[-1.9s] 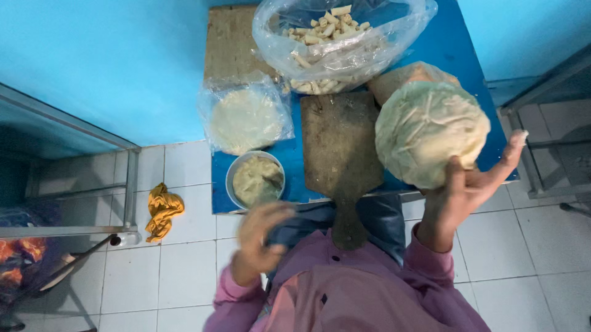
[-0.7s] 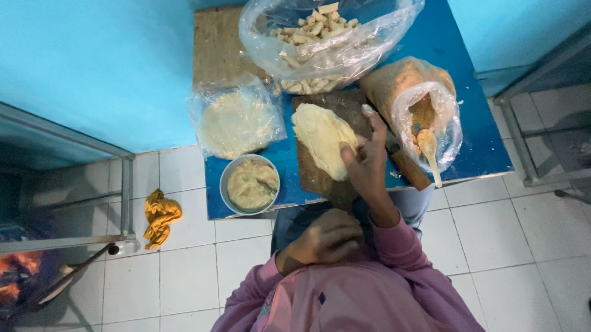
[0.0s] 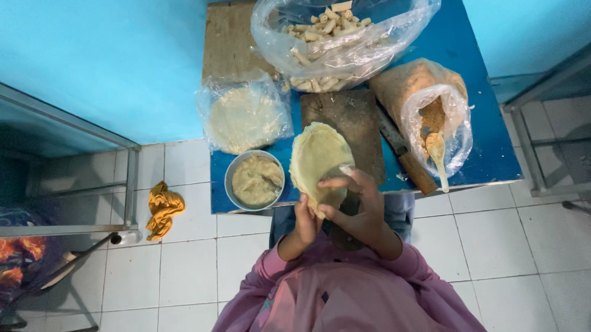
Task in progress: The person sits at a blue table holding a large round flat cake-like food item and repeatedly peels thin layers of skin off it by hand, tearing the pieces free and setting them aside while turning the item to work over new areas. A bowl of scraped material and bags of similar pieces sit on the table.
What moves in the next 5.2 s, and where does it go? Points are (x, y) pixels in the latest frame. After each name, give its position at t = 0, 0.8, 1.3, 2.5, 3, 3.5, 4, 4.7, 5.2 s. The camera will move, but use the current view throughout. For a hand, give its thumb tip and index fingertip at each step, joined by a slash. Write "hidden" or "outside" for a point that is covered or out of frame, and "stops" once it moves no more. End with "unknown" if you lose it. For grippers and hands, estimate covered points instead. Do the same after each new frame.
stack of round pastry wrappers: (319, 166) (319, 170) (322, 175) (326, 178) (316, 173) (315, 174) (317, 176) (324, 176) (325, 175)
left hand: (302, 188)/(322, 171) (305, 201)/(310, 171) (310, 209)/(305, 168) (308, 208)/(310, 167) (298, 197)/(290, 165) (282, 184)/(304, 164) (287, 180)/(298, 159) (297, 180)/(303, 155) (320, 209)/(299, 155)
right hand: (319, 208)/(349, 166) (327, 202)/(344, 169) (324, 206)/(347, 175) (333, 184)/(358, 161) (325, 215)/(335, 185) (323, 221)/(330, 195) (327, 206)/(334, 177) (332, 206)/(338, 178) (339, 193)/(348, 168)

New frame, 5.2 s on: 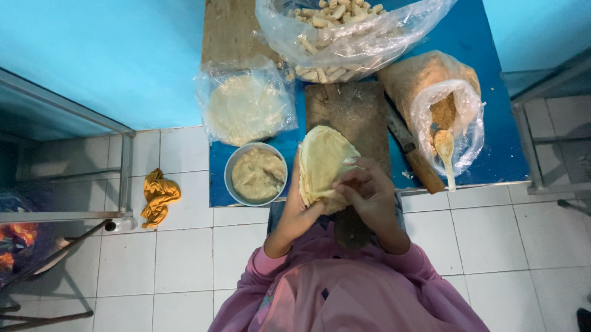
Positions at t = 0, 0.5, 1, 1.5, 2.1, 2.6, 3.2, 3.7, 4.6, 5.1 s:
stack of round pastry wrappers: (326, 169) (330, 165) (329, 178) (324, 183) (309, 186) (274, 185) (293, 181) (322, 176) (323, 191) (318, 204)
thin round pastry wrapper: hidden hidden (344, 174) (345, 182) (369, 179) (386, 100) (351, 137) stops
thin round pastry wrapper: hidden hidden hidden hidden hidden hidden hidden hidden (339, 177) (355, 187)
left hand: (321, 203)/(301, 147) (319, 196)/(304, 152) (318, 192)/(310, 153) (309, 180)/(309, 159) (276, 194)/(283, 173) (269, 213)/(240, 191) (256, 194)/(263, 174) (290, 188)/(298, 161) (313, 196)/(304, 162) (301, 200)/(302, 169)
right hand: (340, 188)/(351, 162) (329, 202)/(333, 171) (348, 167)/(356, 134) (346, 168)/(356, 142) (408, 163)/(428, 135) (382, 129)/(377, 122) (352, 169)/(353, 148) (318, 218)/(323, 198) (341, 198)/(366, 143) (369, 180)/(386, 128)

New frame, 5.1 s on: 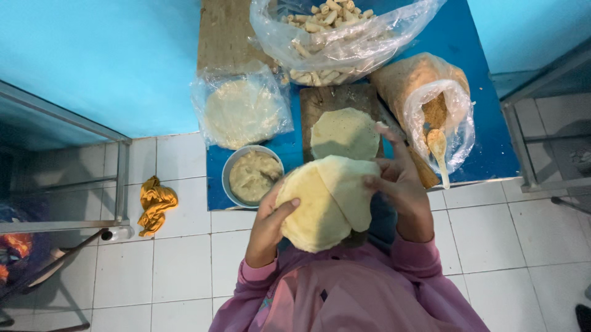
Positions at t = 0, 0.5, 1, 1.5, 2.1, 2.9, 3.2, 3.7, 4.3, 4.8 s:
stack of round pastry wrappers: (316, 206) (287, 215) (274, 216) (282, 211) (321, 181) (319, 179) (319, 178) (319, 175) (319, 177) (322, 181)
thin round pastry wrapper: (352, 187) (362, 163) (349, 113) (346, 137) stops
left hand: (298, 202)/(299, 172) (256, 209)/(279, 179) (238, 207)/(263, 177) (250, 207)/(265, 177) (303, 204)/(298, 156) (313, 217)/(286, 149) (311, 216)/(279, 149) (313, 214)/(277, 149) (313, 216)/(277, 151) (317, 220)/(282, 153)
right hand: (365, 181)/(380, 129) (396, 140)/(435, 89) (365, 140)/(340, 116) (351, 168)/(337, 150) (325, 226)/(330, 198) (331, 216)/(334, 199) (328, 215)/(330, 205) (324, 206)/(328, 196) (332, 214)/(329, 208) (335, 220)/(347, 203)

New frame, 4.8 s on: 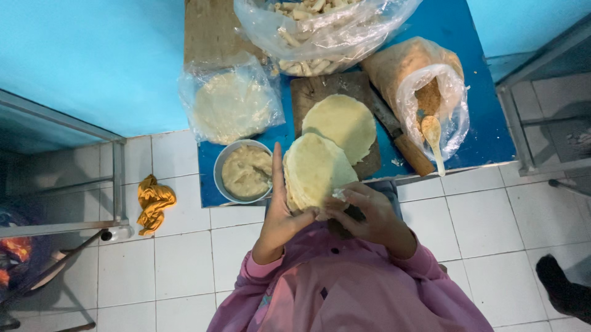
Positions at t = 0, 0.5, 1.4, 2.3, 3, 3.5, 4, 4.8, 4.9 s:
stack of round pastry wrappers: (318, 173) (317, 172) (320, 174) (324, 175) (322, 178) (322, 182) (320, 185) (313, 200) (313, 200)
left hand: (314, 212)/(276, 146) (320, 210)/(271, 145) (316, 207)/(278, 149) (312, 203)/(289, 156) (314, 199)/(297, 156) (315, 195)/(311, 181) (319, 200)/(307, 184) (292, 189)/(300, 181) (293, 189)/(300, 181)
right hand: (332, 212)/(344, 194) (326, 209)/(331, 206) (329, 197)/(342, 175) (321, 206)/(326, 180) (337, 185)/(349, 168) (333, 184)/(354, 157) (334, 189)/(358, 150) (362, 181)/(377, 147) (361, 182)/(376, 147)

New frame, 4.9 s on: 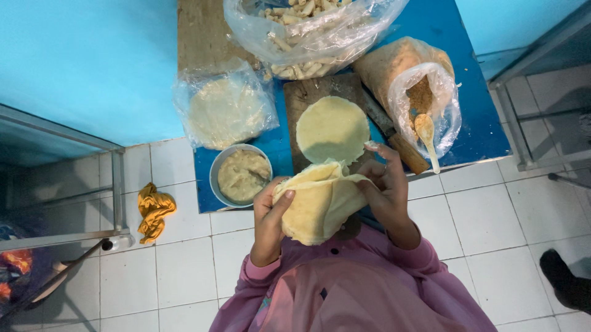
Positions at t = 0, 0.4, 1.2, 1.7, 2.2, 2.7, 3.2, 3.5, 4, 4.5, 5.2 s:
stack of round pastry wrappers: (311, 202) (317, 188) (316, 167) (315, 164) (309, 180) (298, 197) (252, 236) (249, 232) (254, 222) (253, 219) (256, 217)
thin round pastry wrapper: (344, 198) (345, 185) (352, 163) (347, 162) (366, 172) (369, 169) (405, 155) (368, 175) (346, 121) (337, 120) (327, 118)
left hand: (290, 192)/(298, 183) (292, 181)/(297, 162) (305, 177)/(306, 161) (322, 193)/(310, 170) (303, 202)/(292, 166) (281, 215)/(271, 175) (235, 212)/(259, 170) (222, 214)/(245, 175) (219, 221)/(243, 183) (217, 221)/(239, 179) (219, 220)/(246, 176)
right hand: (359, 183)/(372, 147) (340, 219)/(369, 151) (361, 175)/(377, 129) (333, 192)/(360, 141) (384, 165)/(393, 126) (394, 152)/(418, 108) (424, 153)/(459, 104) (394, 148)/(390, 99) (340, 152)/(322, 132) (334, 151)/(329, 129) (340, 134)/(331, 119)

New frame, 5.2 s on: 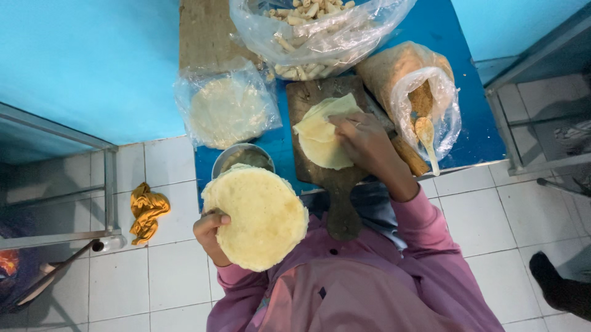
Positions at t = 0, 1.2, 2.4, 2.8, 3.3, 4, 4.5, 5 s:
stack of round pastry wrappers: (255, 218) (253, 215) (255, 219) (253, 220) (253, 219) (319, 181) (316, 174) (318, 175)
thin round pastry wrapper: (327, 120) (339, 125) (338, 127) (344, 124) (337, 129) stops
left hand: (219, 220)/(245, 176) (217, 218)/(241, 175) (217, 222)/(243, 178) (217, 223)/(241, 180) (217, 224)/(241, 181) (305, 212)/(300, 172) (318, 216)/(314, 178) (316, 215)/(316, 185)
right hand: (339, 136)/(332, 121) (344, 164)/(332, 152) (346, 135)/(351, 114) (324, 145)/(322, 122) (310, 151)/(303, 133) (331, 227)/(340, 204) (330, 212)/(339, 200) (325, 214)/(335, 198)

